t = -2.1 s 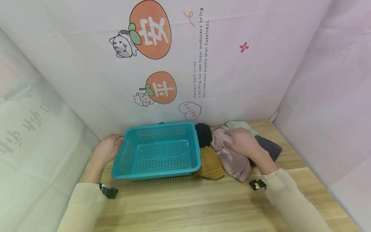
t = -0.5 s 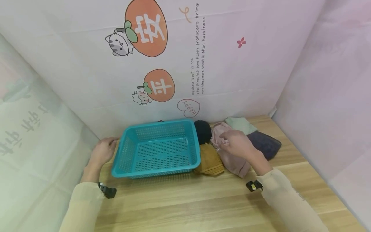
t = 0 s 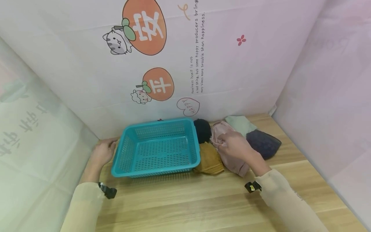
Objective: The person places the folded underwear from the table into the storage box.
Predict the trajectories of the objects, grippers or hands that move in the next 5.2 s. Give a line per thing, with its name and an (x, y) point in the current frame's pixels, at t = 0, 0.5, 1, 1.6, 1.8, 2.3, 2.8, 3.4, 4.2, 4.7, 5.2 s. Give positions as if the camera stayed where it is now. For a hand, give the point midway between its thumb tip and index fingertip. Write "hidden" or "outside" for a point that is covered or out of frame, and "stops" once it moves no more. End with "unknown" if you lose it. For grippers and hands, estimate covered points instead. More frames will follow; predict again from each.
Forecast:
right hand: (223, 143) (222, 144) (222, 144) (221, 147) (220, 147) (218, 149) (217, 149) (216, 151) (212, 152) (210, 153) (208, 153)

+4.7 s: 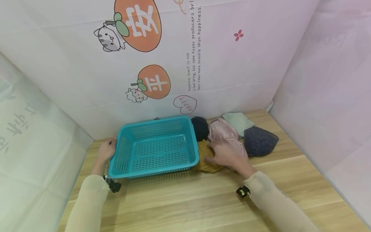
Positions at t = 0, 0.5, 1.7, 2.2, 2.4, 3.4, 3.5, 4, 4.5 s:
folded mustard-yellow bra: (206, 157) (206, 157) (204, 154) (205, 151) (206, 149) (210, 140) (211, 140) (210, 136) (208, 132)
right hand: (209, 151) (207, 152) (208, 157) (212, 156) (213, 153) (219, 144) (218, 143) (216, 137) (216, 136)

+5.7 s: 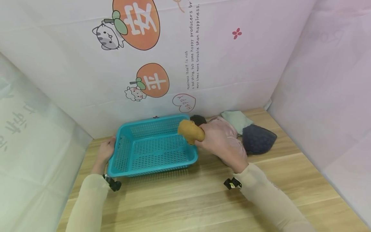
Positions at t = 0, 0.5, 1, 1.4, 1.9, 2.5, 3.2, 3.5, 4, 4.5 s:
folded mustard-yellow bra: (191, 131) (182, 135) (176, 138) (173, 141) (170, 144) (165, 149) (168, 152) (168, 151) (171, 152) (173, 153)
right hand: (203, 137) (194, 140) (186, 143) (183, 147) (181, 149) (175, 151) (174, 153) (175, 152) (178, 149) (185, 143)

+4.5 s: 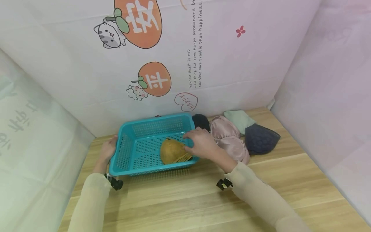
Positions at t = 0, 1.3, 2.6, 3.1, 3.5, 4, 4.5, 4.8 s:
right hand: (187, 143) (207, 139) (220, 137) (222, 138) (226, 139) (231, 140) (234, 140) (235, 141)

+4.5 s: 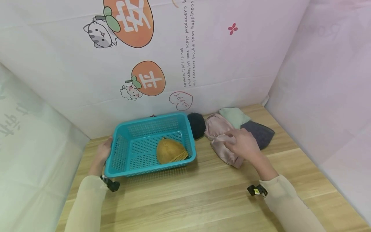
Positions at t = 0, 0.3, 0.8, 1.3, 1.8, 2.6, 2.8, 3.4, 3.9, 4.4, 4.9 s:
right hand: (229, 138) (230, 139) (232, 140) (234, 142) (233, 143) (232, 145) (232, 145) (233, 146) (233, 147) (232, 147) (231, 150)

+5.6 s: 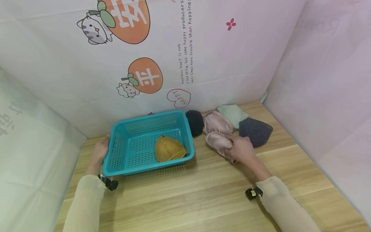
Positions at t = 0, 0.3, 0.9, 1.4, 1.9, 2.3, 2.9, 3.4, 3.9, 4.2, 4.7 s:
folded pink satin bra: (220, 144) (220, 140) (215, 136) (210, 132) (205, 129) (199, 126) (193, 124) (188, 123) (182, 122) (178, 121) (171, 122)
right hand: (229, 144) (229, 143) (225, 137) (219, 134) (214, 131) (209, 128) (203, 126) (199, 125) (193, 123) (189, 124) (183, 124)

